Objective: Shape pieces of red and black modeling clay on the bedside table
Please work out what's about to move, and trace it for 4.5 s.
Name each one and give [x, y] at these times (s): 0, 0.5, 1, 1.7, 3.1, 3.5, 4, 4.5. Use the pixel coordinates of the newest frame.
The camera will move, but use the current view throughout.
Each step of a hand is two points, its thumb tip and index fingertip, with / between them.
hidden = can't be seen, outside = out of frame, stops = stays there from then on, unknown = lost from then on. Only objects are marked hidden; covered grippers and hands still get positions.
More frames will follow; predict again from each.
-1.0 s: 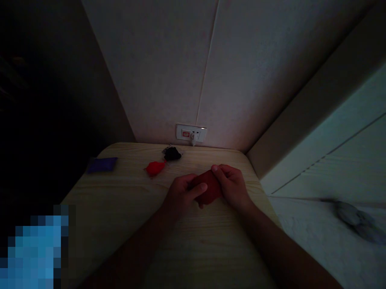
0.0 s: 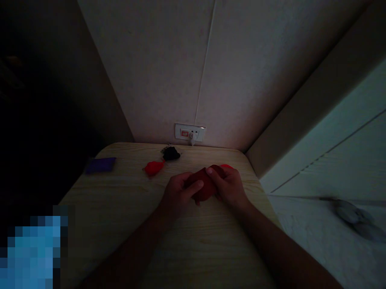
dark red clay piece: [201, 184] [201, 183] [199, 181] [193, 175] [151, 166] [153, 166] [151, 165] hidden
dark red clay piece: [217, 174] [219, 172] [221, 172] [222, 171] [199, 170] stops
left hand: [206, 181]/[203, 184] [205, 179]/[203, 181] [203, 178]/[202, 178] [194, 171]/[193, 172] [147, 157]/[145, 159] [149, 158]/[148, 159] [156, 164]/[154, 160] [171, 163]/[172, 162]
right hand: [206, 168]/[209, 181] [209, 166]/[213, 179] [212, 163]/[214, 177] [226, 161]/[219, 163] [203, 173]/[201, 169] [203, 173]/[203, 169] stops

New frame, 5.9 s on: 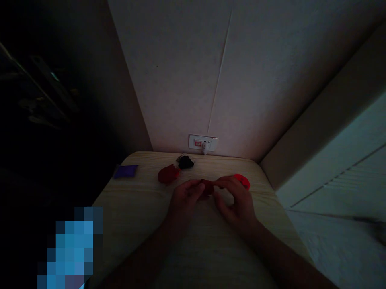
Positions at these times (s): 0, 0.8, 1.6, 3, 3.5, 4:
dark red clay piece: [206, 189] [206, 187] [207, 190] [207, 190] [209, 194] [206, 197]
left hand: [206, 184]/[208, 183] [204, 184]/[204, 182] [211, 191]/[210, 187] [211, 193]/[212, 193] [213, 190]/[211, 190] [208, 185]/[208, 190]
right hand: [216, 193]/[212, 184] [208, 196]/[208, 187] [212, 192]/[211, 190] [210, 190]/[210, 190] [209, 190]/[206, 189] [207, 194]/[207, 192]

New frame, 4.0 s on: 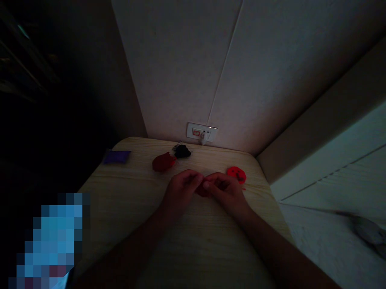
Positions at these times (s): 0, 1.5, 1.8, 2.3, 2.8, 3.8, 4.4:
dark red clay piece: [203, 187] [208, 182] [204, 180] [205, 184] [207, 188] [205, 183] [207, 178]
left hand: [205, 175]/[205, 181] [211, 186]/[209, 186] [209, 186]/[207, 184] [211, 184]/[207, 182] [208, 184]/[209, 186] stops
right hand: [204, 185]/[204, 182] [209, 176]/[207, 179] [208, 178]/[208, 181] [208, 177]/[207, 181] [206, 179]/[205, 183] stops

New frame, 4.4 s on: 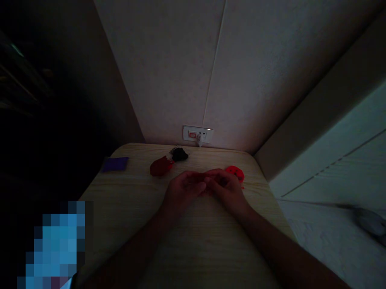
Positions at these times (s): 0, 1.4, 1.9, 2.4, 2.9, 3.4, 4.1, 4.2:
dark red clay piece: [204, 180] [204, 187] [201, 183] [202, 185] [201, 184] [200, 182] [199, 185] [192, 189]
left hand: [206, 182]/[203, 178] [206, 184]/[203, 181] [199, 178]/[198, 180] [202, 181]/[201, 181] [201, 179]/[201, 179] [200, 178]/[198, 178] [193, 172]/[199, 178] [178, 166]/[202, 170]
right hand: [204, 181]/[204, 178] [203, 180]/[204, 183] [199, 187]/[202, 184] [199, 194]/[203, 185] [203, 185]/[204, 180] [201, 184]/[201, 186] [201, 185]/[202, 187] [196, 185]/[195, 190]

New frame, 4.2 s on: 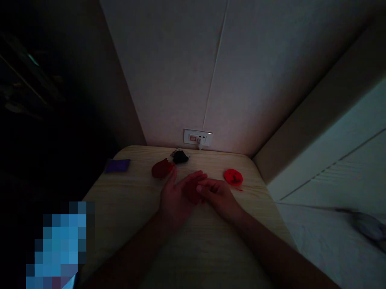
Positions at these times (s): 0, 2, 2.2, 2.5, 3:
dark red clay piece: [192, 190] hidden hidden hidden [183, 189]
left hand: [179, 168]/[202, 172] [180, 166]/[196, 162] [183, 168]/[191, 161] [179, 168]/[188, 159] [168, 162]/[196, 164]
right hand: [196, 187]/[195, 192] [163, 180]/[168, 162] [152, 191]/[160, 168] [153, 192]/[164, 162] [184, 177]/[177, 168]

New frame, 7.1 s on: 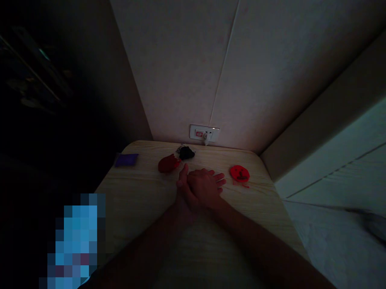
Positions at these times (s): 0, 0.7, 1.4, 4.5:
dark red clay piece: hidden [199, 186] [214, 175] hidden
left hand: [190, 168]/[206, 163] [186, 158]/[212, 167] [213, 171]/[213, 169] unknown
right hand: [175, 183]/[185, 189] [199, 171]/[194, 167] [217, 174]/[220, 169] [187, 190]/[185, 168]

